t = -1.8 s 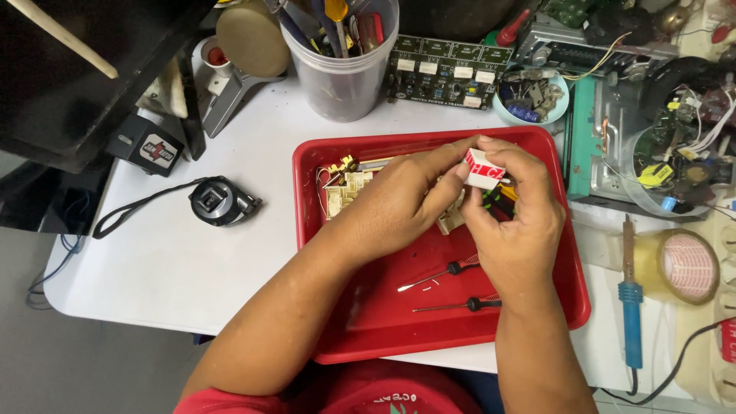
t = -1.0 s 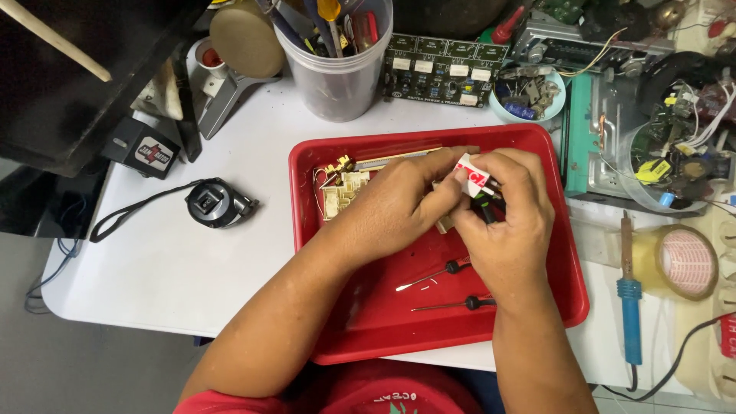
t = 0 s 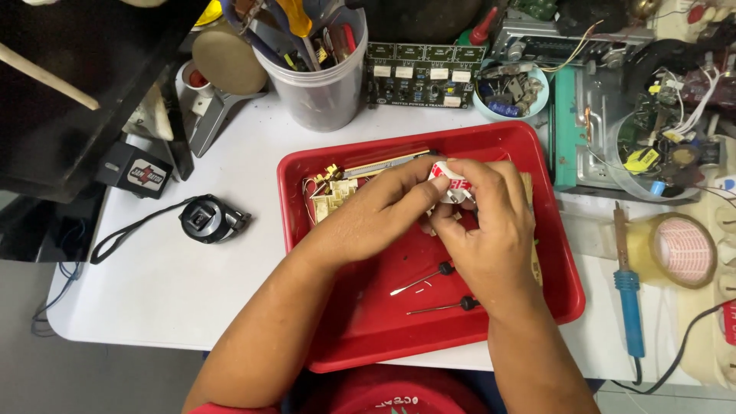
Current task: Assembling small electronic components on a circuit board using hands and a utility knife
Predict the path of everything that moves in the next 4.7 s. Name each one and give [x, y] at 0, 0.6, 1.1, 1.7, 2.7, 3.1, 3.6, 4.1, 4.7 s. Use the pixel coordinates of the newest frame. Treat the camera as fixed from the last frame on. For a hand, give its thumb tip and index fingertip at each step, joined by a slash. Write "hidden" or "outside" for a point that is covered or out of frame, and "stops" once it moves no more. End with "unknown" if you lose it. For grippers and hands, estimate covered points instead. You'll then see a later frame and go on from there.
left hand: [449, 179]/[456, 202] [441, 180]/[461, 179] [439, 180]/[464, 175] [436, 175]/[461, 168] [437, 186]/[462, 162] [434, 186]/[463, 155] [436, 173]/[461, 161] [440, 185]/[453, 167] [430, 190]/[449, 173]
right hand: [453, 194]/[452, 162] [445, 193]/[452, 165] [445, 195]/[449, 162] [447, 195]/[446, 151] [445, 177]/[448, 149] [445, 177]/[449, 150] [453, 184]/[447, 155] [449, 189]/[440, 155] [448, 188]/[437, 158]

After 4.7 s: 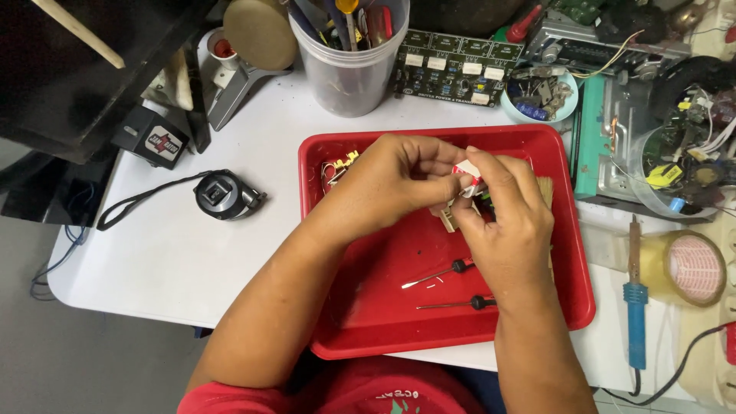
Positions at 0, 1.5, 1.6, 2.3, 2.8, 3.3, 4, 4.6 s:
white plug adapter with red-lettered tape: [468, 176] [482, 158] [482, 159] [462, 135] [404, 86] [405, 80] [383, 70] [383, 71]
left hand: [462, 185]/[481, 170] [479, 187]/[484, 139] [480, 187]/[484, 139] [459, 162]/[463, 115] [414, 107]/[408, 60] [412, 99]/[407, 67] [392, 89]/[385, 62] [394, 92]/[383, 38]
right hand: [474, 185]/[470, 152] [564, 199]/[583, 158] [565, 201]/[579, 160] [582, 183]/[571, 158] [567, 227]/[562, 208] [552, 280]/[545, 266] [458, 203]/[457, 194] [405, 153]/[408, 157]

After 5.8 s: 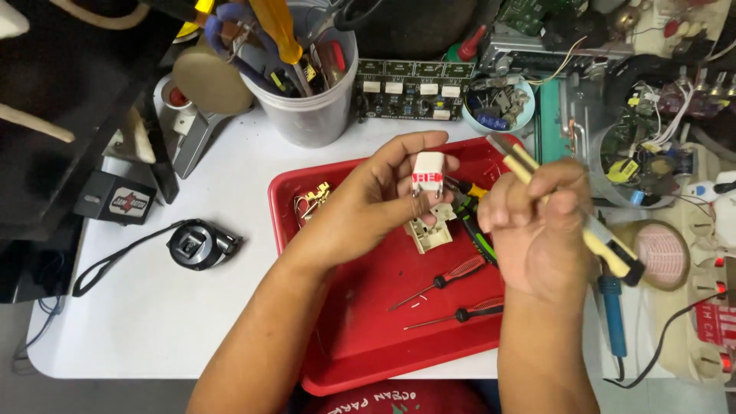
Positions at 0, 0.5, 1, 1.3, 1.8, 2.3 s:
white plug adapter with red-lettered tape: [428, 175] [424, 182] [393, 190] [390, 199] [370, 189] [376, 195]
pale yellow utility knife: [566, 210] [531, 232] [533, 219] [495, 231] [430, 208] [433, 202]
left hand: [432, 196]/[444, 140] [430, 204]/[444, 158] [426, 196]/[423, 174] [441, 198]/[445, 190] [418, 182]/[408, 170] [425, 190]/[415, 179]
right hand: [565, 204]/[536, 198] [487, 202]/[468, 183] [550, 197]/[477, 175] [472, 210]/[462, 193] [448, 238]/[422, 236] [457, 228]/[431, 239]

